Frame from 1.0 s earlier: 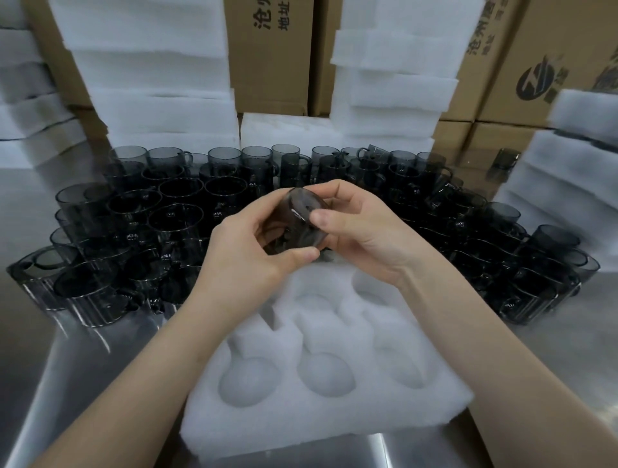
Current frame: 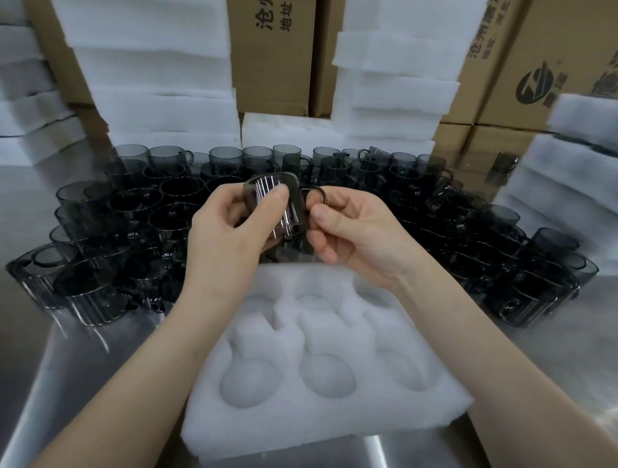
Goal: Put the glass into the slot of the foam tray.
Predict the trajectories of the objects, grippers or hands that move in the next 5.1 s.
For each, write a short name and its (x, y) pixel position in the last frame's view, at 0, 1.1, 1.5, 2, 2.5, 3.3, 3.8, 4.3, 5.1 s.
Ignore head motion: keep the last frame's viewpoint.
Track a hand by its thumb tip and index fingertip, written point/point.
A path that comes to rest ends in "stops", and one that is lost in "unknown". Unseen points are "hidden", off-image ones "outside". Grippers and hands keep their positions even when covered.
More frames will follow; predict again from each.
smoky gray glass cup with handle: (276, 206) (285, 200) (302, 208) (300, 215) (310, 202) (309, 222) (309, 206) (297, 212) (315, 210)
left hand: (284, 188)/(273, 193) (304, 212)/(269, 191) (322, 242)/(296, 170) (332, 237)/(319, 203) (317, 241)/(296, 172) (317, 246)/(304, 174) (298, 245)/(304, 159) (305, 237)/(298, 166) (322, 255)/(316, 165)
right hand: (311, 210)/(309, 211) (295, 208)/(285, 187) (312, 182)/(290, 200) (313, 182)/(294, 191) (324, 168)/(265, 194) (314, 183)/(274, 204) (323, 174)/(271, 194) (306, 184)/(282, 175) (316, 178)/(265, 199)

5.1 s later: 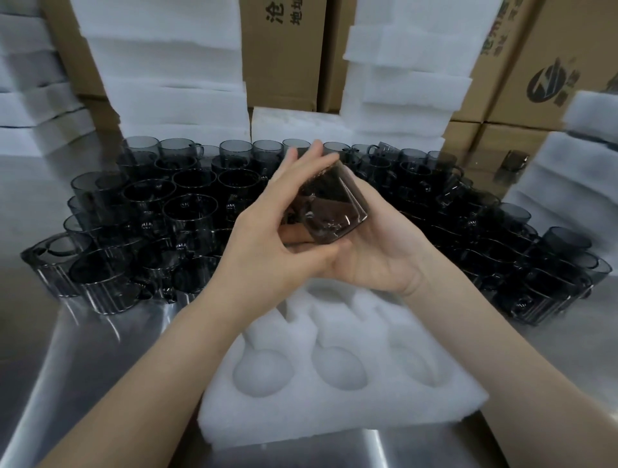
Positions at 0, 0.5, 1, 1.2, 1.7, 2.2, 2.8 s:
smoky gray glass cup with handle: (329, 203) (321, 208) (288, 225) (280, 252) (273, 272) (265, 287) (260, 294)
left hand: (335, 248)/(332, 157) (333, 249)/(331, 164) (277, 250)/(273, 173) (292, 269)/(277, 197) (246, 289)/(260, 255) (258, 316)/(260, 261) (260, 312)/(258, 256)
right hand: (331, 171)/(278, 191) (337, 168)/(301, 187) (312, 220)/(280, 191) (259, 221)/(244, 205) (282, 280)/(238, 242) (272, 292)/(233, 236) (260, 285)/(237, 240)

